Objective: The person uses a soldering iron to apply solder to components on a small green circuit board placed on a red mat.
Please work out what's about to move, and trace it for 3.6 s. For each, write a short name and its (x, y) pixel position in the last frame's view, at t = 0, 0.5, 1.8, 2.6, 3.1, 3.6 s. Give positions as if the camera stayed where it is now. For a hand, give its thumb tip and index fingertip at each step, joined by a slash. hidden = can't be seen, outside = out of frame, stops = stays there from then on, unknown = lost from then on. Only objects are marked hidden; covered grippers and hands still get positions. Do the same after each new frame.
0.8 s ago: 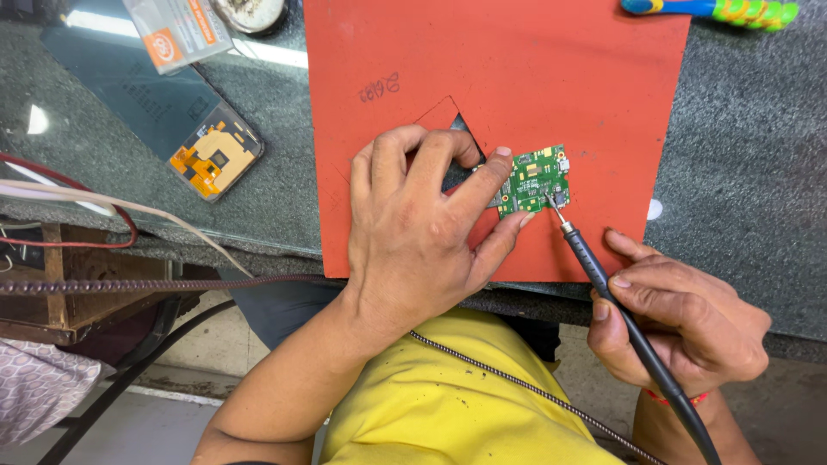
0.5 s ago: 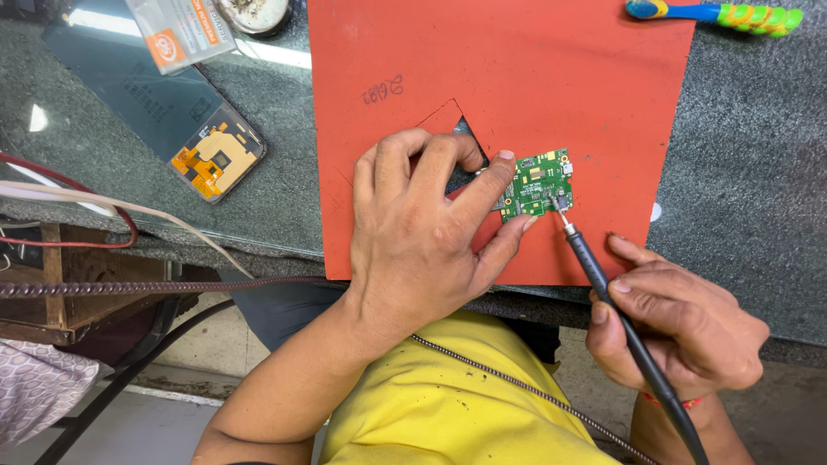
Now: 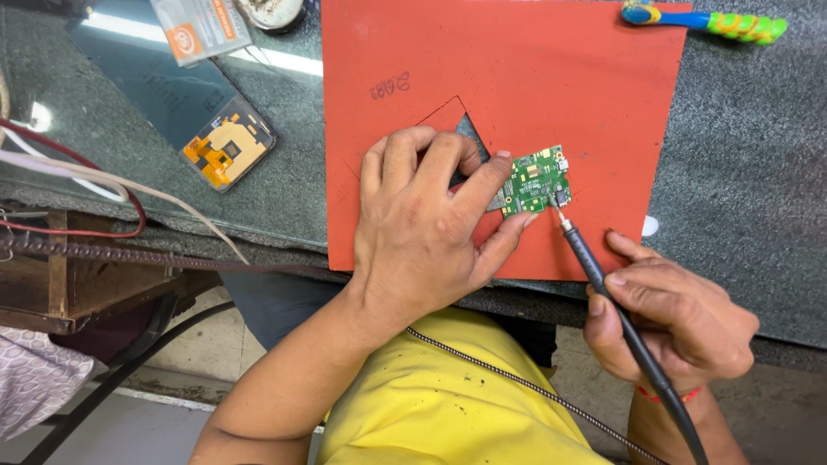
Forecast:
black soldering iron: (624, 323) (677, 310) outside hidden hidden hidden
small green circuit board: (534, 181) (542, 185) (510, 241) stops
left hand: (520, 221)/(507, 162) (520, 222)/(511, 159) outside unknown
right hand: (602, 280)/(619, 281) (659, 282)/(674, 270) outside (586, 289)/(621, 299) (587, 294)/(623, 289) (592, 310)/(633, 312)

